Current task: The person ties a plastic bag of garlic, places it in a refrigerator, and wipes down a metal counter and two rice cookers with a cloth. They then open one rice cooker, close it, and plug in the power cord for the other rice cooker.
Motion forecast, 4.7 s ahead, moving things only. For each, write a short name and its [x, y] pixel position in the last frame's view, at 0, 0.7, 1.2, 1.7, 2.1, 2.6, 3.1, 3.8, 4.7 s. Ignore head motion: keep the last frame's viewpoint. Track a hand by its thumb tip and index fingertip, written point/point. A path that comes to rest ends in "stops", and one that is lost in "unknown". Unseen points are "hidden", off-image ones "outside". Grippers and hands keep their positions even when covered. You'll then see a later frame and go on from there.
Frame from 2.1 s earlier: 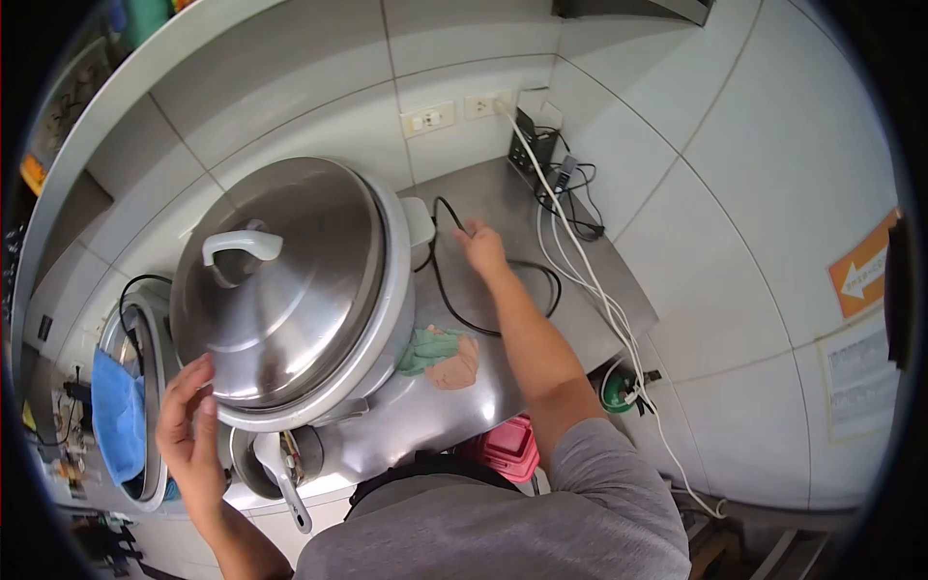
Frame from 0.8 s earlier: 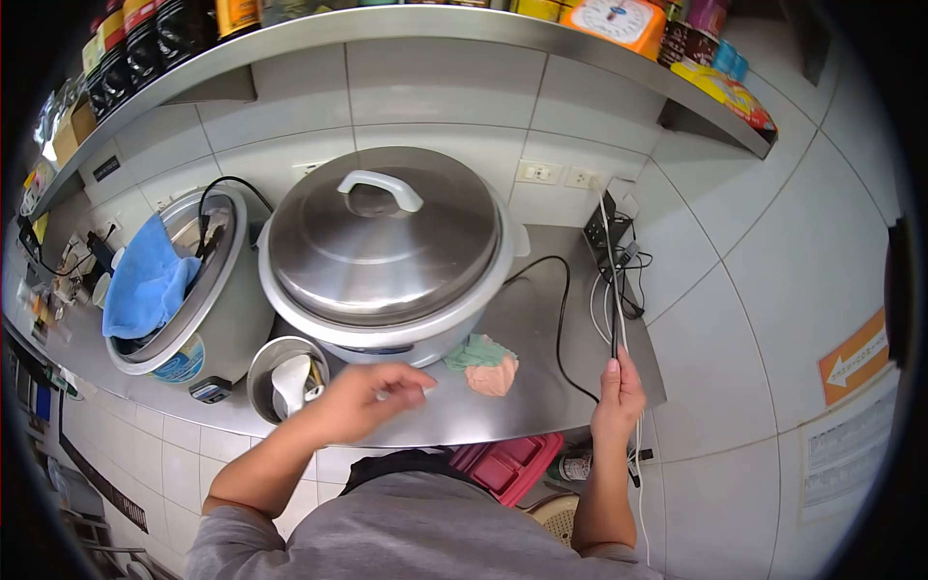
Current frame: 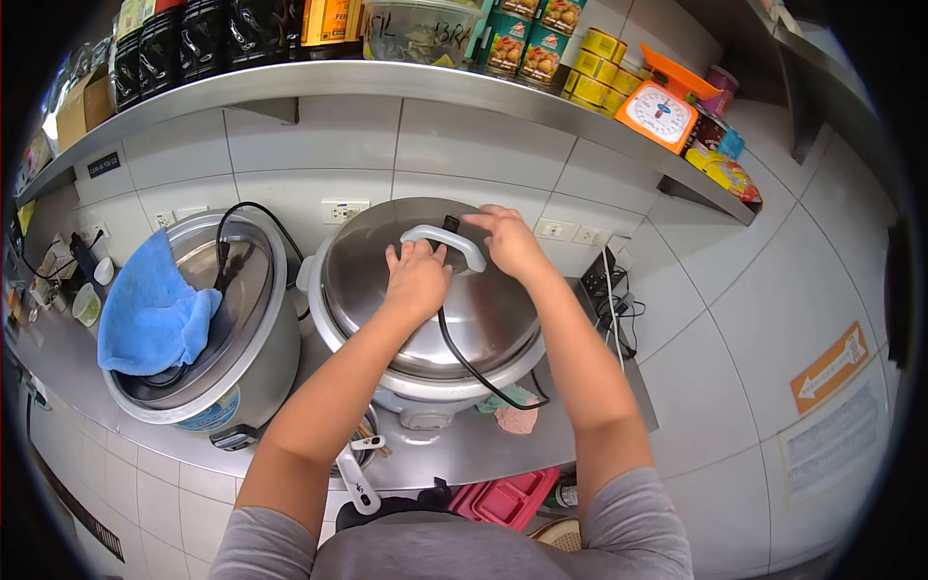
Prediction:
black power cord with plug: [471, 370] [514, 260] [514, 269] [521, 261] [531, 241] stops
green and peach cloth: [510, 409] [510, 409] [510, 409] [510, 409] [527, 403] [587, 370] [536, 299] [412, 442] hidden
left hand: [445, 268]/[437, 245] [449, 246]/[435, 244] [445, 248]/[428, 241] [444, 250]/[430, 235] [532, 396]/[531, 382] [517, 385]/[547, 369] [522, 366]/[537, 362] [495, 483]/[520, 454] [100, 476]/[115, 475]
right hand: [490, 229]/[473, 215] [589, 305]/[595, 304] [638, 381]/[638, 384] [540, 466]/[541, 469] [502, 421]/[498, 421] [576, 361]/[595, 359] [528, 304]/[526, 295] [401, 454]/[399, 439] unknown

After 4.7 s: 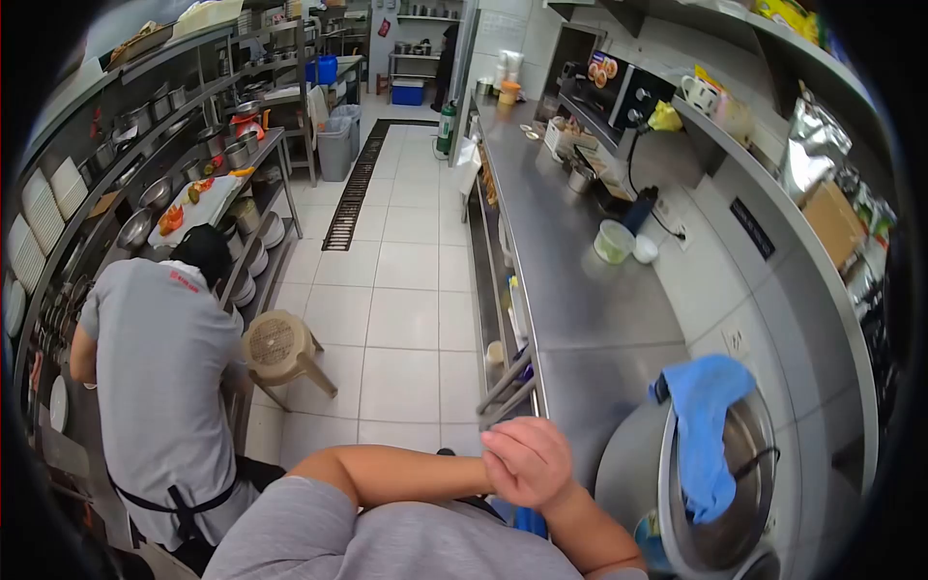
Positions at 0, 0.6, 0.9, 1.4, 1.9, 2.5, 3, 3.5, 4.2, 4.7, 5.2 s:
left hand: [577, 456]/[588, 481] [492, 237]/[502, 254] [540, 214]/[546, 226] [543, 295]/[540, 312] [571, 461]/[564, 474] [729, 503]/[724, 514] outside unknown
right hand: [485, 447]/[486, 433] [405, 205]/[398, 192] [466, 160]/[466, 148] [584, 356]/[600, 352] outside outside outside unknown

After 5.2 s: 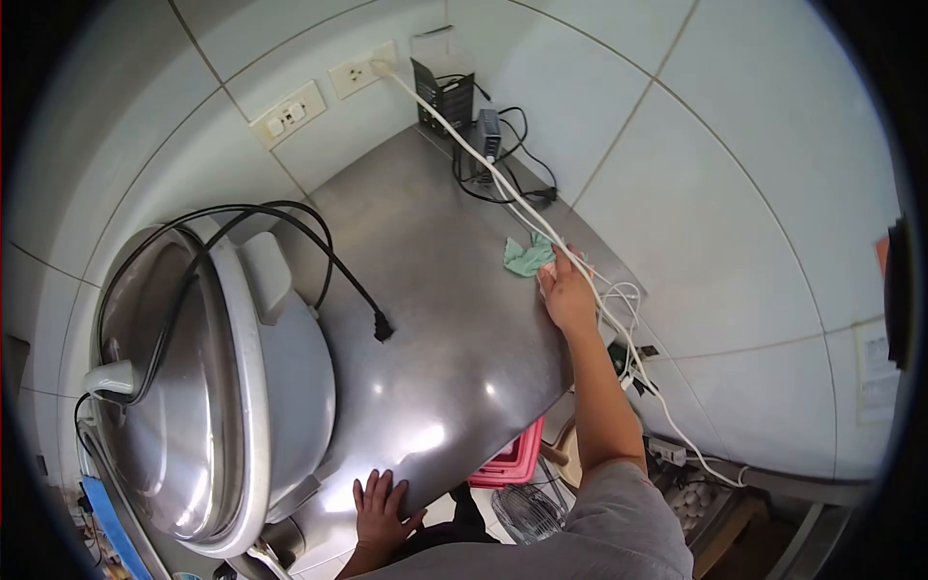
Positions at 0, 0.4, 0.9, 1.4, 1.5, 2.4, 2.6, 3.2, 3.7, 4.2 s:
green and peach cloth: [539, 261] [586, 259] [608, 298] [504, 462] [444, 527] [592, 346] [484, 373] [472, 378] stops
thin white charging cable: [616, 290] [616, 290] [616, 290] [603, 425] [593, 474] outside outside [301, 570] [572, 521] [597, 74]
left hand: [423, 510]/[403, 483] [422, 510]/[401, 482] [422, 512]/[403, 485] [424, 516]/[405, 492] [437, 530]/[416, 502] outside unknown
right hand: [543, 270]/[560, 239] [590, 266]/[612, 262] [617, 311]/[627, 317] [529, 505]/[550, 476] [478, 579]/[480, 551] [606, 422]/[608, 398] [482, 446]/[515, 408] [367, 523]/[392, 457] [538, 548]/[526, 443] [586, 28]/[599, 21]

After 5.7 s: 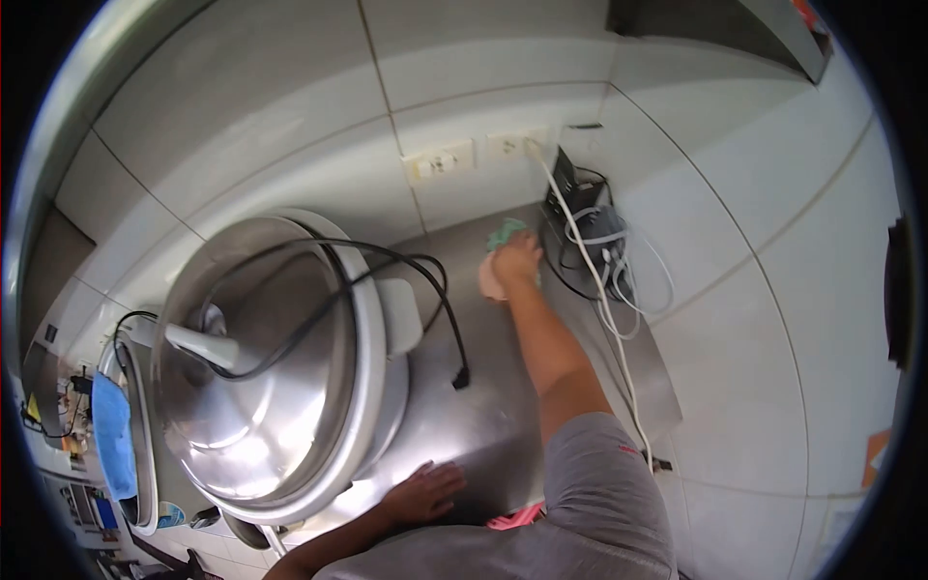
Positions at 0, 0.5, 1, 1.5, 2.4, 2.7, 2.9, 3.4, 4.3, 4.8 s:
green and peach cloth: [503, 258] [516, 249] [511, 409] [356, 553] [139, 511] hidden hidden hidden hidden hidden
left hand: [451, 504]/[461, 479] [447, 497]/[459, 474] [442, 518]/[451, 504] outside outside outside outside outside outside outside
right hand: [502, 245]/[516, 232] [505, 249]/[516, 252] [492, 416]/[508, 410] [341, 567]/[347, 558] [140, 527]/[131, 517] [138, 564]/[133, 561] [153, 567]/[151, 565] [167, 524]/[167, 519] [136, 542]/[137, 539] [115, 531]/[116, 528]

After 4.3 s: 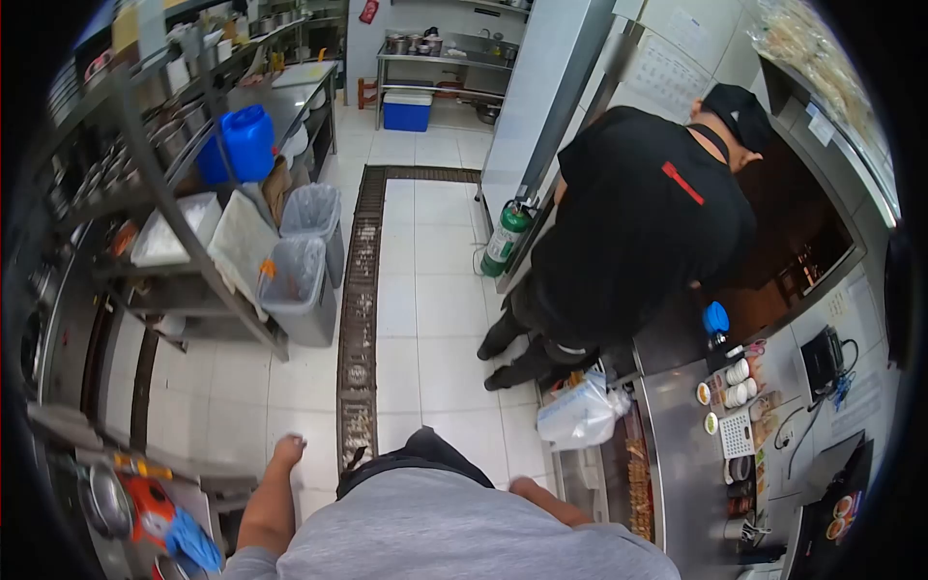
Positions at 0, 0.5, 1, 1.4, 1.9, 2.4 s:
left hand: [304, 438]/[301, 438] [312, 354]/[310, 357] [327, 182]/[324, 184] [385, 128]/[383, 132] [407, 104]/[403, 106] [500, 71]/[505, 67]
right hand: [506, 492]/[512, 492] [462, 286]/[467, 288] [442, 242]/[445, 247] [475, 179]/[477, 182] [471, 104]/[473, 106] [519, 122]/[522, 127]

